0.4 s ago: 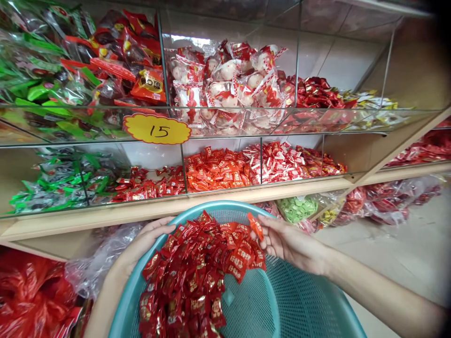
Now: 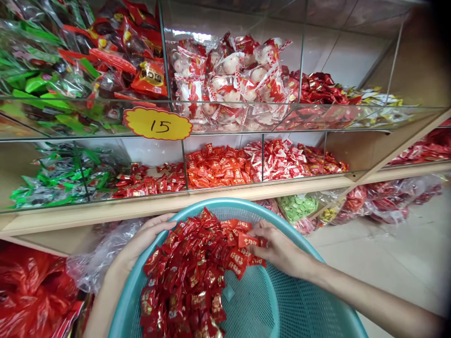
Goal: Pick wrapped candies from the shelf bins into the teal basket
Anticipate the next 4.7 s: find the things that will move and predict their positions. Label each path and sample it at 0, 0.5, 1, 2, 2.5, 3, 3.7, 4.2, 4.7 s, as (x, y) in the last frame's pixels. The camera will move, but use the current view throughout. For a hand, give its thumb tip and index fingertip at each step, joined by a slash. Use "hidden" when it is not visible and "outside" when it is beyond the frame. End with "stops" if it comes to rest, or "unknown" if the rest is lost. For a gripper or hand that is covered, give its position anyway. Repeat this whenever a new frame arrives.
orange-red wrapped candy: (249, 241) (239, 238) hidden hidden hidden hidden hidden hidden hidden
orange-red wrapped candy: hidden hidden hidden hidden hidden hidden (233, 172) (241, 228) (234, 227)
right hand: (249, 246)/(246, 242) (240, 250)/(237, 244) (230, 168)/(226, 166) (239, 226)/(238, 220) (230, 231)/(233, 223) unknown

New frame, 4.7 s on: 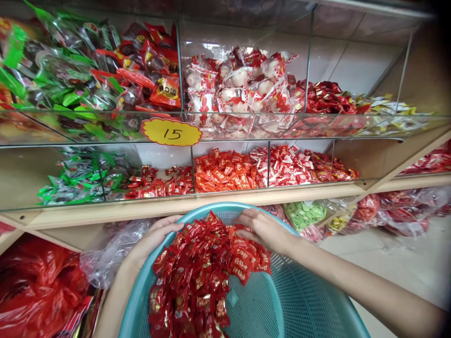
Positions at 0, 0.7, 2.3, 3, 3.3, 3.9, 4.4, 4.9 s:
orange-red wrapped candy: hidden (223, 174) (252, 274) (257, 277) stops
orange-red wrapped candy: hidden hidden hidden hidden (236, 169) (237, 214) (232, 222) hidden
right hand: (238, 230)/(237, 227) (218, 177)/(224, 174) (265, 281)/(259, 283) (233, 179)/(236, 170) (234, 185)/(235, 175) (239, 218)/(238, 213) (234, 226)/(234, 222) (214, 183)/(217, 186)

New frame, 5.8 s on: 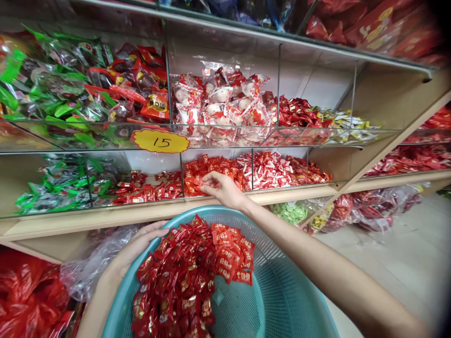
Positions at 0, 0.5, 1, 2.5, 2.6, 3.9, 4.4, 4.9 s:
orange-red wrapped candy: (204, 184) (236, 236) (233, 237) hidden hidden hidden hidden hidden
orange-red wrapped candy: hidden hidden hidden (251, 254) (258, 267) (261, 276) stops
right hand: (200, 189)/(202, 184) (247, 257)/(239, 248) (244, 259)/(240, 255) (256, 258)/(254, 259) (263, 273)/(261, 275) (237, 181)/(239, 184) (228, 179)/(230, 174) (225, 170)/(234, 166)

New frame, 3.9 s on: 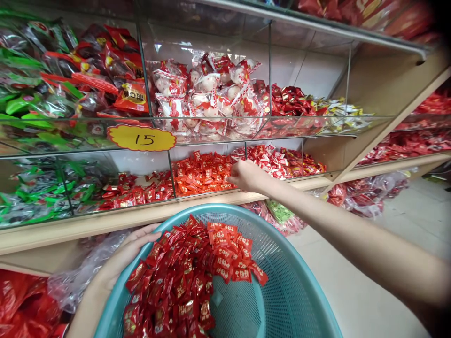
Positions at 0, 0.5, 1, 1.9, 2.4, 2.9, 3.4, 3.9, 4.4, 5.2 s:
orange-red wrapped candy: hidden hidden hidden (248, 257) (249, 255) (254, 251) (254, 255) (258, 265) stops
right hand: (231, 178)/(233, 181) (223, 176)/(224, 171) (218, 167)/(228, 163) (250, 267)/(249, 263) (253, 266)/(252, 262) (263, 259)/(255, 254) (255, 264)/(258, 257) (238, 188)/(238, 187) unknown

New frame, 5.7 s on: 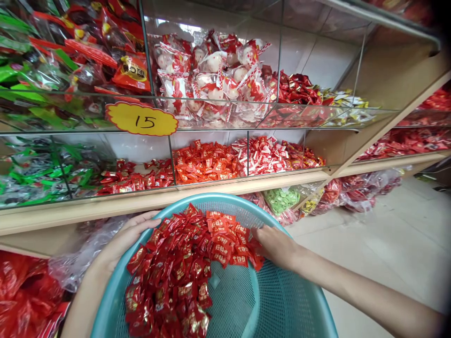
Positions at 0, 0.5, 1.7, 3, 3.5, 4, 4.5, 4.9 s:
orange-red wrapped candy: hidden hidden (220, 160) (214, 226) (222, 225) (225, 203) (253, 219) (237, 235)
left hand: (166, 221)/(167, 210) (166, 221)/(168, 210) (165, 221)/(167, 212) (213, 227)/(207, 230) (214, 223)/(212, 234) (227, 204)/(222, 207) (114, 217)/(114, 216) (134, 230)/(136, 226)
right hand: (260, 245)/(256, 243) (255, 236)/(253, 239) (220, 167)/(216, 159) (224, 227)/(224, 230) (231, 223)/(233, 230) (233, 200)/(231, 201) (252, 227)/(248, 215) (246, 241)/(233, 235)

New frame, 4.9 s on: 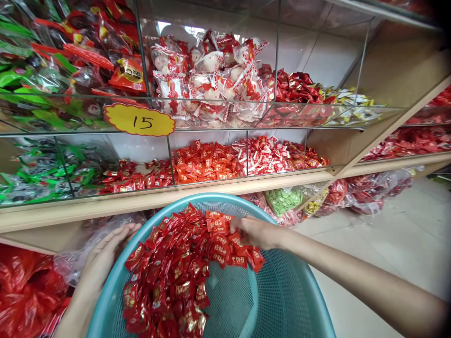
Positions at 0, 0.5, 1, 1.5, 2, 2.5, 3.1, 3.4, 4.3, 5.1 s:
orange-red wrapped candy: hidden hidden hidden (216, 162) (233, 222) (237, 228) (233, 224) hidden hidden hidden
right hand: (245, 242)/(232, 235) (241, 230)/(230, 226) (229, 176)/(221, 175) (217, 168)/(219, 163) (236, 223)/(236, 215) (239, 236)/(238, 228) (233, 215)/(233, 212) (214, 171)/(211, 168) (202, 165)/(209, 160) (227, 195)/(229, 194)

